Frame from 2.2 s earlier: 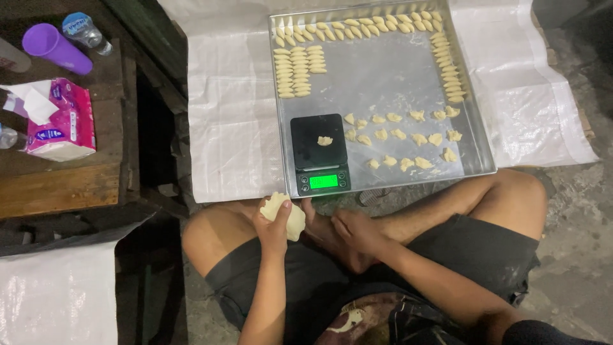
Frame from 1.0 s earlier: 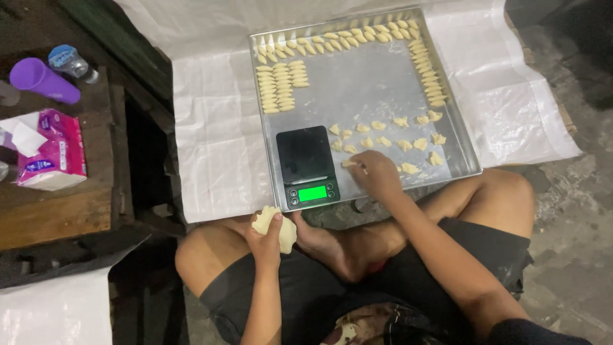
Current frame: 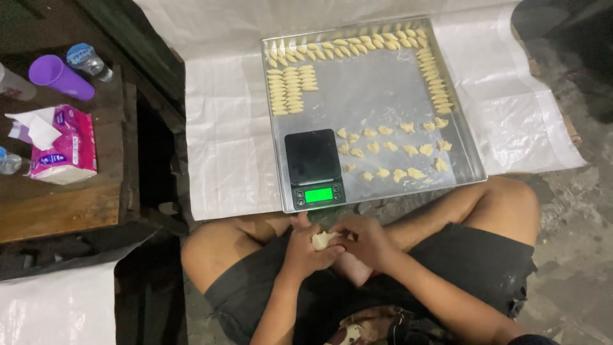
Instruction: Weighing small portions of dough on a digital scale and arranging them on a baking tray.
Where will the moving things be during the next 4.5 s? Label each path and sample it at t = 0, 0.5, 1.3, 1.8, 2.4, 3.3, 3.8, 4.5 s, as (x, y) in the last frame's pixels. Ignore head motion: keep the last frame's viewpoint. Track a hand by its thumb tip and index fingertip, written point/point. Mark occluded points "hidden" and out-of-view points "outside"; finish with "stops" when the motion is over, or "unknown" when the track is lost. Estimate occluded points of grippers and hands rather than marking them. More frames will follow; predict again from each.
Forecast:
large dough lump: (323, 241) (320, 242) (299, 234) (318, 248) (314, 241) (308, 240) (312, 242) (300, 237)
small dough piece: hidden (362, 200) (324, 166) (324, 166) (324, 166) (315, 160) stops
left hand: (344, 250)/(323, 244) (330, 238)/(320, 220) (311, 220)/(301, 223) (329, 233)/(322, 236) (321, 229)/(313, 228) (315, 226)/(308, 226) (319, 228)/(311, 227) (316, 229)/(302, 226)
right hand: (333, 244)/(331, 232) (364, 197)/(360, 190) (344, 183)/(346, 182) (332, 241)/(327, 226) (331, 233)/(332, 227) (320, 156)/(319, 151) (327, 238)/(325, 231) (335, 160)/(332, 158)

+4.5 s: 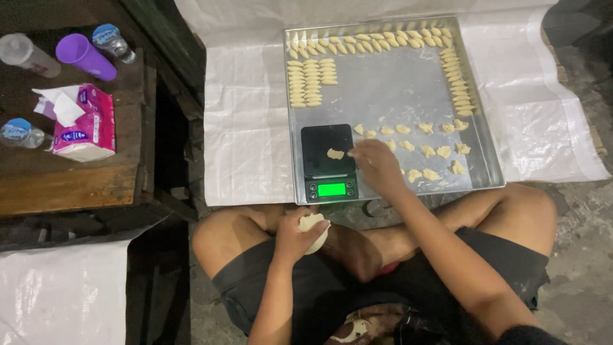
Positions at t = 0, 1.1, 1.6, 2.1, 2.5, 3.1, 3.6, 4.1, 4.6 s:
small dough piece: (335, 153) (335, 153) (335, 153) (331, 151) (331, 151) (331, 151) (349, 151) (410, 111) (410, 112)
left hand: (331, 223)/(316, 220) (335, 224)/(320, 220) (318, 209)/(310, 212) (310, 204)/(304, 214) (314, 203)/(309, 213) (314, 204)/(309, 213) (315, 206)/(311, 212) (318, 207)/(311, 212) (323, 208)/(316, 214)
right hand: (354, 156)/(350, 154) (336, 231)/(337, 228) (347, 213)/(344, 212) (336, 149)/(343, 141) (357, 157)/(359, 157) (341, 146)/(341, 145) (352, 157)/(356, 149) (416, 115)/(414, 110) (343, 212)/(343, 195)

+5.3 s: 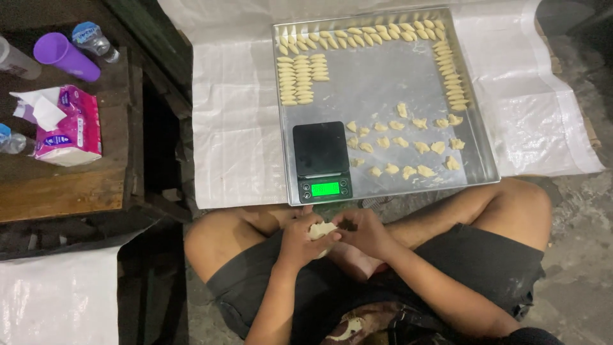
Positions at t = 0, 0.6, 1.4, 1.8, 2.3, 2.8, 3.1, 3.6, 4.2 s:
large dough lump: (323, 235) (327, 236) (302, 228) (308, 231) (314, 235) stops
small dough piece: hidden hidden (348, 163) (324, 161) stops
left hand: (340, 233)/(322, 223) (346, 235)/(332, 217) (317, 218)/(305, 216) (323, 220)/(310, 217) (328, 224)/(317, 225) (331, 228)/(317, 225) (329, 228)/(316, 224) (328, 226)/(316, 221) (333, 226)/(321, 227)
right hand: (334, 233)/(332, 225) (340, 239)/(328, 222) (357, 156)/(353, 138) (331, 162)/(331, 140) (328, 237)/(329, 232) (330, 233)/(332, 229) (345, 232)/(347, 234) (328, 153)/(331, 154) (330, 238)/(332, 232)

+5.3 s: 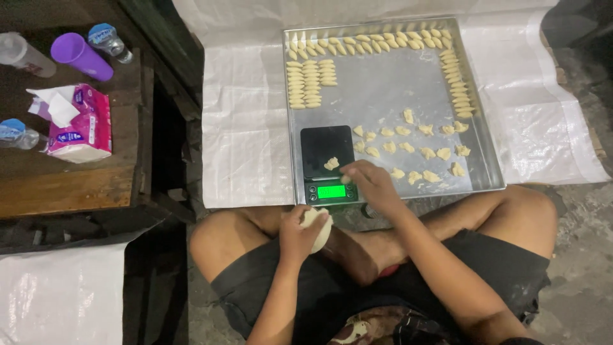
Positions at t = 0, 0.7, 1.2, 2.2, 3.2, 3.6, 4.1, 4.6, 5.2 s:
large dough lump: (316, 228) (307, 223) (303, 223) (312, 225) (283, 217) (291, 219) (310, 223) (281, 215) (286, 218)
small dough piece: (331, 164) (331, 164) (365, 167) (407, 158) stops
small dough piece: hidden hidden hidden hidden (346, 171) (325, 165) stops
left hand: (327, 215)/(315, 212) (320, 208)/(311, 212) (312, 204)/(303, 209) (319, 210)/(309, 197) (298, 203)/(280, 202) (308, 205)/(293, 205) (330, 217)/(311, 209) (296, 202)/(279, 201) (302, 203)/(288, 205)
right hand: (350, 172)/(343, 177) (340, 158)/(341, 148) (372, 173)/(369, 166) (325, 236)/(328, 216) (353, 163)/(348, 157) (337, 165)/(337, 159) (325, 231)/(327, 225) (352, 189)/(349, 193) (341, 174)/(344, 173)

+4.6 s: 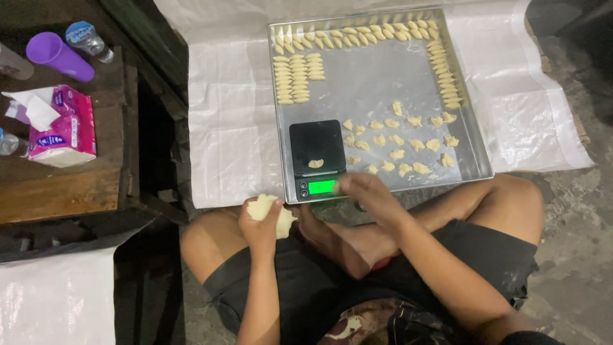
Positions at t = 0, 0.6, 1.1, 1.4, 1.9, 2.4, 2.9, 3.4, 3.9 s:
large dough lump: (272, 215) (277, 218) (287, 218) (286, 217) (284, 218) (286, 217) (284, 217) (286, 217) (295, 219)
small dough piece: (316, 163) (316, 163) (316, 163) (316, 163) (314, 164) (358, 140) (417, 107) (411, 111) (419, 109)
left hand: (286, 201)/(270, 201) (293, 202)/(279, 205) (301, 204)/(287, 206) (303, 206)/(288, 206) (299, 205)/(284, 205) (300, 201)/(284, 203) (297, 202)/(283, 203) (300, 201)/(286, 203) (298, 208)/(287, 204)
right hand: (341, 186)/(338, 190) (331, 171)/(334, 170) (307, 232)/(309, 221) (307, 233)/(310, 221) (315, 171)/(316, 159) (360, 149)/(361, 143) (416, 112)/(419, 103) (411, 111)/(412, 108) (321, 234)/(312, 206)

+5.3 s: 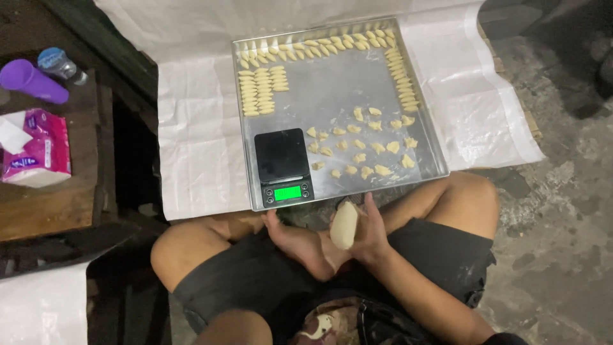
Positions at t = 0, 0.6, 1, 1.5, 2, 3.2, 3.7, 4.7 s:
large dough lump: (344, 225) (363, 229) (345, 244) (388, 279) (351, 260) (340, 238) (325, 250) (330, 246)
right hand: (372, 191)/(343, 209) (377, 197)/(360, 197) (361, 266)/(359, 215) (434, 265)/(386, 197) (389, 280)/(388, 217) (352, 209)/(342, 212) (343, 233)/(327, 202) (369, 253)/(360, 183)

